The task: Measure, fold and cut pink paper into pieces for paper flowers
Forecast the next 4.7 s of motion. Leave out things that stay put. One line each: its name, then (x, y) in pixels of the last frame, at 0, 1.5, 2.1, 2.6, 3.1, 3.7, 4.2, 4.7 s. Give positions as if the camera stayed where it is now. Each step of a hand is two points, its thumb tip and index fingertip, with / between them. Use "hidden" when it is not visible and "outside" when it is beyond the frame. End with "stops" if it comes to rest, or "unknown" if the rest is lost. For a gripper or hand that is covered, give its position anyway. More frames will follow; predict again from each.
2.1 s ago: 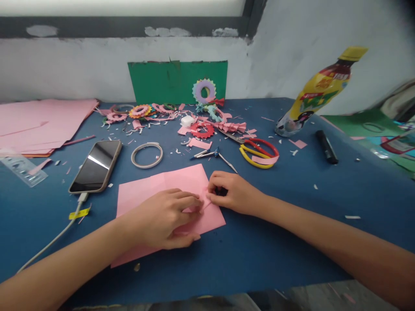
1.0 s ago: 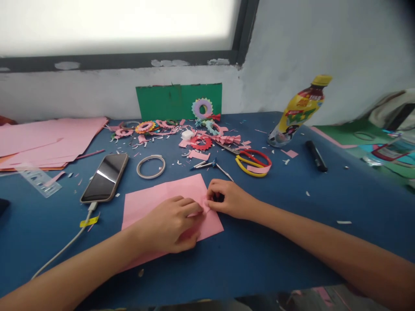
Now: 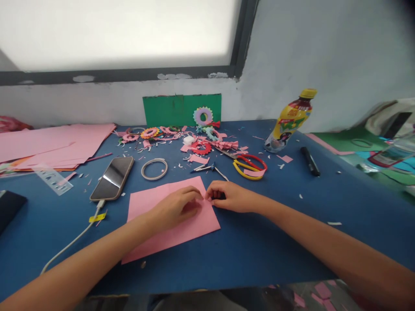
left hand: (196, 208)/(204, 206) (193, 213)/(195, 215) (193, 208)/(195, 206) (196, 199)/(195, 201) (197, 195)/(199, 196) (204, 201)/(201, 203) (203, 199)/(203, 202) (203, 199)/(204, 199)
right hand: (215, 202)/(206, 201) (210, 212)/(208, 213) (206, 206)/(197, 203) (207, 198)/(201, 197) (205, 196)/(201, 195) (202, 199)/(200, 195) (201, 202)/(202, 198) (201, 201)/(200, 201)

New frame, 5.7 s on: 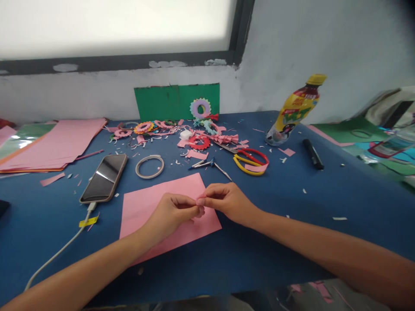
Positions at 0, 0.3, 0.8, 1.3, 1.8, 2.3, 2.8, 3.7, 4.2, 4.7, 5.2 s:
left hand: (205, 207)/(205, 215) (205, 208)/(207, 213) (204, 208)/(206, 218) (202, 202)/(204, 210) (191, 206)/(198, 207) (192, 213)/(198, 213) (186, 216)/(186, 222) (202, 203)/(198, 204) (199, 204)/(203, 202) (195, 200)/(196, 200) (195, 208)/(202, 210)
right hand: (199, 206)/(199, 204) (199, 205)/(201, 202) (199, 205)/(200, 209) (201, 201)/(200, 197) (209, 203)/(203, 205) (207, 209)/(201, 210) (206, 215)/(203, 214) (203, 200)/(201, 205) (201, 203)/(203, 204) (206, 200)/(200, 203) (202, 212)/(201, 212)

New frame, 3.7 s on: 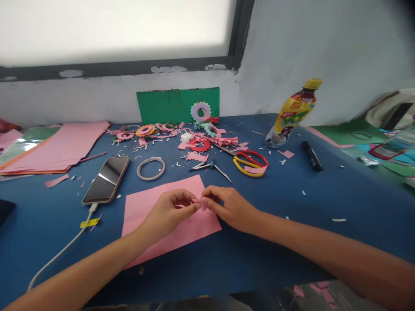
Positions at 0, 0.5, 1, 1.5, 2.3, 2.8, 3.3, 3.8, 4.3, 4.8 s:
left hand: (202, 203)/(197, 205) (199, 205)/(203, 203) (195, 201)/(196, 201) (195, 209)/(201, 211) (204, 213)/(207, 212) (205, 213)/(202, 206) (206, 213)/(204, 205) (205, 212)/(199, 210) (202, 204)/(197, 208) (202, 206)/(199, 204)
right hand: (203, 201)/(201, 206) (201, 204)/(203, 205) (205, 201)/(200, 204) (202, 213)/(200, 213) (204, 203)/(208, 214) (202, 209)/(201, 212) (203, 207)/(201, 213) (198, 217)/(202, 211) (201, 208)/(203, 206) (203, 202)/(202, 200)

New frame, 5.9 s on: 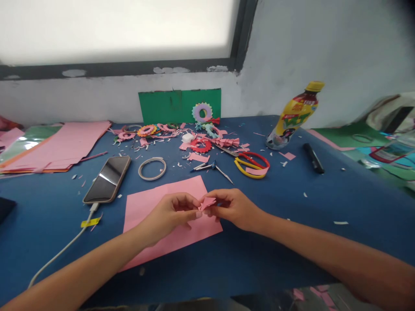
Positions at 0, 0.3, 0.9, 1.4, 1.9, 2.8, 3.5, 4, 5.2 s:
small folded pink paper: (207, 203) (208, 206) (207, 204) (206, 203) (204, 201) (201, 201) (200, 206) (202, 202) (198, 200)
left hand: (204, 214)/(200, 211) (203, 215)/(202, 215) (202, 211)/(200, 213) (200, 213)/(198, 215) (201, 211)/(198, 215) (200, 216)/(197, 200) (198, 208)/(201, 203) (202, 205)/(202, 205) (201, 203)/(194, 199)
right hand: (205, 212)/(199, 207) (202, 219)/(198, 210) (204, 213)/(197, 205) (208, 214)/(196, 194) (208, 209)/(196, 193) (209, 209)/(203, 210) (211, 214)/(206, 206) (212, 203)/(205, 206) (204, 206)/(199, 199)

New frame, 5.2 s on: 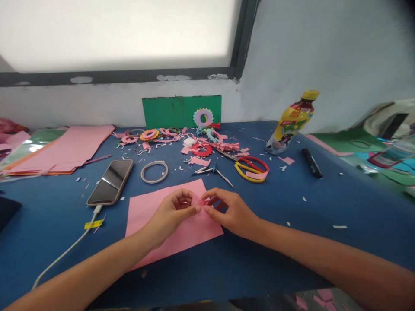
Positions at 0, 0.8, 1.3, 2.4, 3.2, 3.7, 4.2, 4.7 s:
small folded pink paper: (200, 203) (204, 212) (203, 214) (197, 210) stops
left hand: (203, 205)/(196, 202) (193, 208)/(194, 208) (198, 207)/(192, 207) (193, 210)/(190, 215) (192, 203)/(188, 209) (193, 209)/(188, 213) (191, 217)/(196, 214) (194, 205)/(190, 210)
right hand: (206, 209)/(201, 202) (207, 203)/(198, 199) (205, 205)/(208, 207) (201, 205)/(202, 206) (204, 205)/(195, 207) (203, 209)/(197, 211) (205, 213)/(197, 214) (203, 203)/(199, 203)

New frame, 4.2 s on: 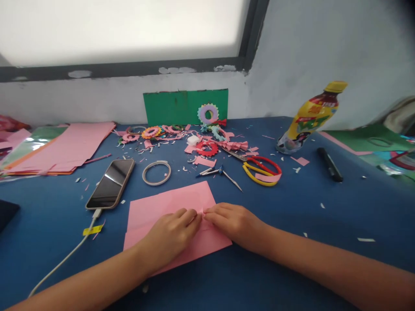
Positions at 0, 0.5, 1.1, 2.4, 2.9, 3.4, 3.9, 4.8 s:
small folded pink paper: (203, 218) (204, 217) (208, 224) (212, 226) (213, 226) (214, 226) (212, 225) (217, 222)
left hand: (197, 225)/(201, 221) (199, 212)/(195, 217) (197, 219)/(199, 223) (205, 244)/(214, 239) (208, 253)/(212, 243) (210, 246)/(210, 245) (205, 231)/(204, 230) (210, 223)/(214, 226)
right hand: (212, 222)/(202, 222) (209, 210)/(205, 210) (216, 215)/(212, 219) (224, 218)/(216, 231) (223, 231)/(212, 228) (213, 227)/(207, 217) (219, 225)/(212, 222) (222, 224)/(222, 232)

